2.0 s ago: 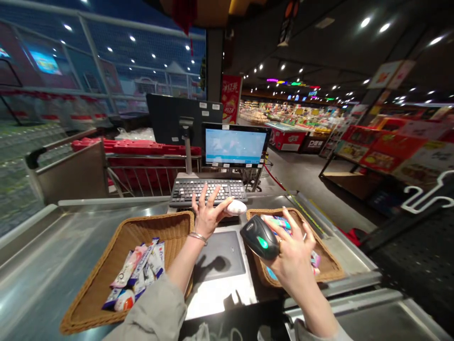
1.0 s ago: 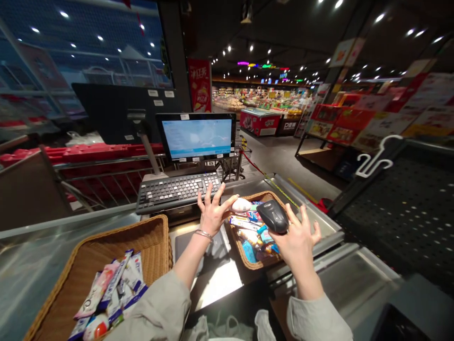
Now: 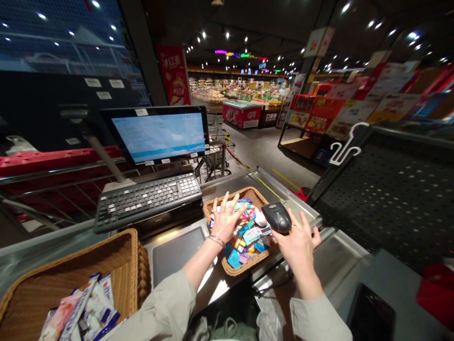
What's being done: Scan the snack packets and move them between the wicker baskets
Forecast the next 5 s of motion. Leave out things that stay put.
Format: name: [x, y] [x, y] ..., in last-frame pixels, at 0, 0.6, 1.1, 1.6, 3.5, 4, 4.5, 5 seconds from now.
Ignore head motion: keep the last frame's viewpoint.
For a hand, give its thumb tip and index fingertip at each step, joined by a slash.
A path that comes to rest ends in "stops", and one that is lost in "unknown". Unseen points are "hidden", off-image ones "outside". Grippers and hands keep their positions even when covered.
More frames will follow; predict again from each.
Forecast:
black handheld barcode scanner: [277, 218] [254, 214] [201, 226] [163, 249] [165, 252] [174, 250] stops
left hand: [242, 218]/[247, 206] [215, 221]/[214, 205] [161, 254]/[158, 236] [95, 307]/[90, 286] [121, 308]/[120, 299] [116, 318]/[118, 293] [101, 319]/[103, 312] [96, 330]/[97, 316]
right hand: [273, 224]/[279, 217] [251, 222]/[257, 215] [198, 236]/[204, 224] [161, 259]/[169, 245] [161, 263]/[171, 250] [172, 260]/[180, 247] stops

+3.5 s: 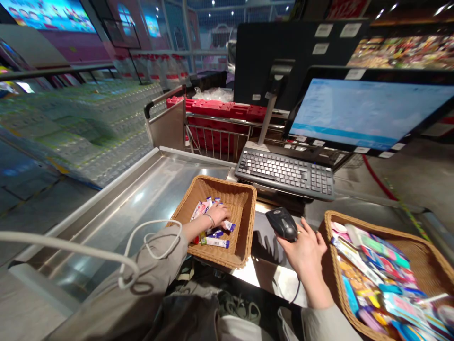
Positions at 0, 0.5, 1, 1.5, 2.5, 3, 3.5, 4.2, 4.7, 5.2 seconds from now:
black handheld barcode scanner: [282, 224] [288, 229] [289, 229] [292, 231] [294, 235] [294, 238] [298, 242] stops
left hand: [225, 227]/[225, 221] [221, 231]/[224, 216] [214, 222]/[216, 220] [211, 226]/[213, 219] [218, 220]/[218, 222] [222, 220]/[222, 218] [224, 223]/[221, 218] [222, 216]/[222, 219] unknown
right hand: [280, 232]/[284, 226] [287, 237]/[292, 230] [287, 237]/[291, 231] [290, 239]/[294, 234] [293, 245]/[297, 235] [294, 248]/[297, 238] [297, 253]/[300, 243] [298, 254]/[300, 244] stops

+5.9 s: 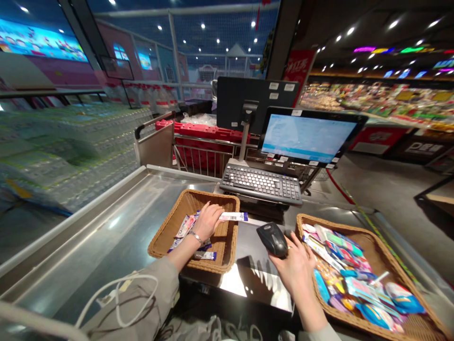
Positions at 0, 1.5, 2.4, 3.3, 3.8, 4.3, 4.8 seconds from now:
black handheld barcode scanner: [272, 240] [282, 242] [290, 243] [360, 271] [419, 304] [418, 306] [372, 267]
white and purple snack bar: [233, 217] [270, 216] [277, 217] [330, 232] [348, 249] hidden hidden
left hand: [223, 219]/[225, 212] [257, 217]/[261, 208] [264, 217]/[268, 208] [311, 231]/[318, 225] [332, 244]/[336, 240] [347, 242]/[355, 236] [316, 240]/[318, 224]
right hand: [273, 250]/[275, 240] [284, 254]/[283, 244] [293, 255]/[292, 246] [355, 275]/[363, 274] [413, 310]/[417, 310] [411, 310]/[414, 311] [370, 274]/[377, 272]

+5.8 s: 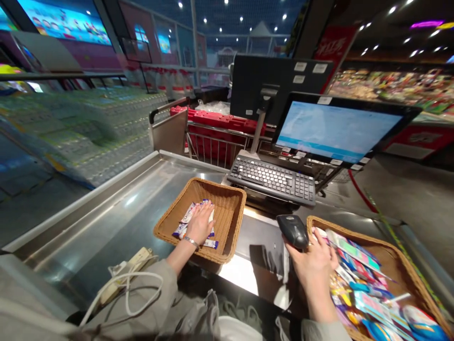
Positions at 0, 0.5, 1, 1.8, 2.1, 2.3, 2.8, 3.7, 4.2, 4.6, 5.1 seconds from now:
black handheld barcode scanner: [293, 232] [288, 232] [289, 230] [289, 231] [293, 233] [298, 236] [300, 238] [297, 238] [295, 241] [295, 244] [294, 245]
pink snack packet: [189, 213] hidden hidden [205, 213] [211, 218] [212, 218] [213, 217] [226, 200] [245, 200] [263, 205] [278, 211]
left hand: [213, 219]/[215, 206] [197, 216]/[198, 206] unknown
right hand: [289, 237]/[295, 236] [284, 236]/[289, 237] [286, 236]/[290, 236] [286, 235]/[290, 236] [290, 238]/[295, 238] [294, 241]/[299, 240] [296, 243]/[301, 242] [294, 245]/[297, 244] [295, 250]/[297, 242] [297, 255]/[298, 248] [298, 259]/[297, 249]

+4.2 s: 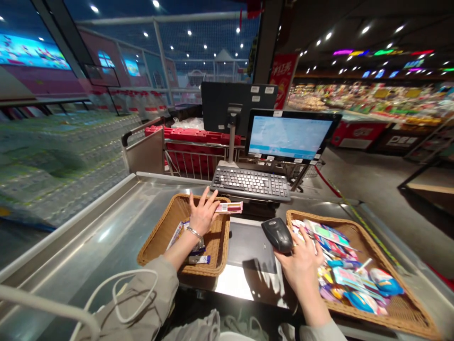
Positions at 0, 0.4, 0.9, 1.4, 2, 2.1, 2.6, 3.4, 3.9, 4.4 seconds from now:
black handheld barcode scanner: [277, 236] [278, 238] [277, 240] [280, 239] [284, 240] [289, 240] [315, 251] [375, 291] [401, 311] [352, 266]
pink snack packet: [229, 207] [246, 209] [260, 211] [265, 212] [269, 211] [271, 212] [290, 218] [335, 244] [357, 256] [324, 245]
left hand: [218, 211]/[222, 203] [235, 212]/[237, 204] [248, 213]/[251, 205] [254, 213]/[256, 205] [257, 213]/[259, 205] [259, 214]/[261, 205] [276, 219]/[279, 210] [316, 242]/[319, 235] [338, 249]/[344, 234] [309, 230]/[310, 214]
right hand: [278, 244]/[280, 236] [281, 248]/[281, 242] [282, 251]/[280, 243] [283, 250]/[282, 242] [288, 250]/[287, 241] [291, 250]/[292, 240] [315, 258]/[320, 257] [372, 297]/[378, 295] [400, 317]/[401, 319] [349, 272]/[358, 267]

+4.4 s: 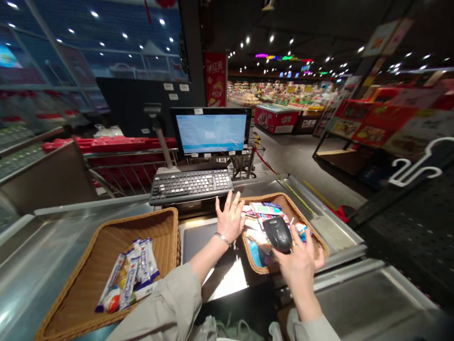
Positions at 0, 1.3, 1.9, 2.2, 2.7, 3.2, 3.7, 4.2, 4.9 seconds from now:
black handheld barcode scanner: [277, 234] [208, 227] [193, 237] [191, 238] [192, 237] [196, 237] [203, 235] stops
white and purple snack bar: hidden hidden hidden hidden [130, 268] [153, 260] [155, 258] [156, 258] [152, 242]
left hand: [247, 216]/[245, 201] [150, 238]/[151, 228] [122, 258]/[124, 245] [123, 266]/[130, 254] [136, 275]/[138, 279] [135, 266]/[137, 263] [142, 271]/[145, 260] [139, 270]/[144, 260] [137, 253]/[140, 247]
right hand: [275, 240]/[282, 233] [210, 236]/[211, 228] [194, 246]/[197, 239] [191, 247]/[196, 243] [192, 246]/[197, 242] [196, 246]/[201, 239] [202, 244]/[207, 240] [204, 244]/[209, 238] [207, 245]/[209, 239]

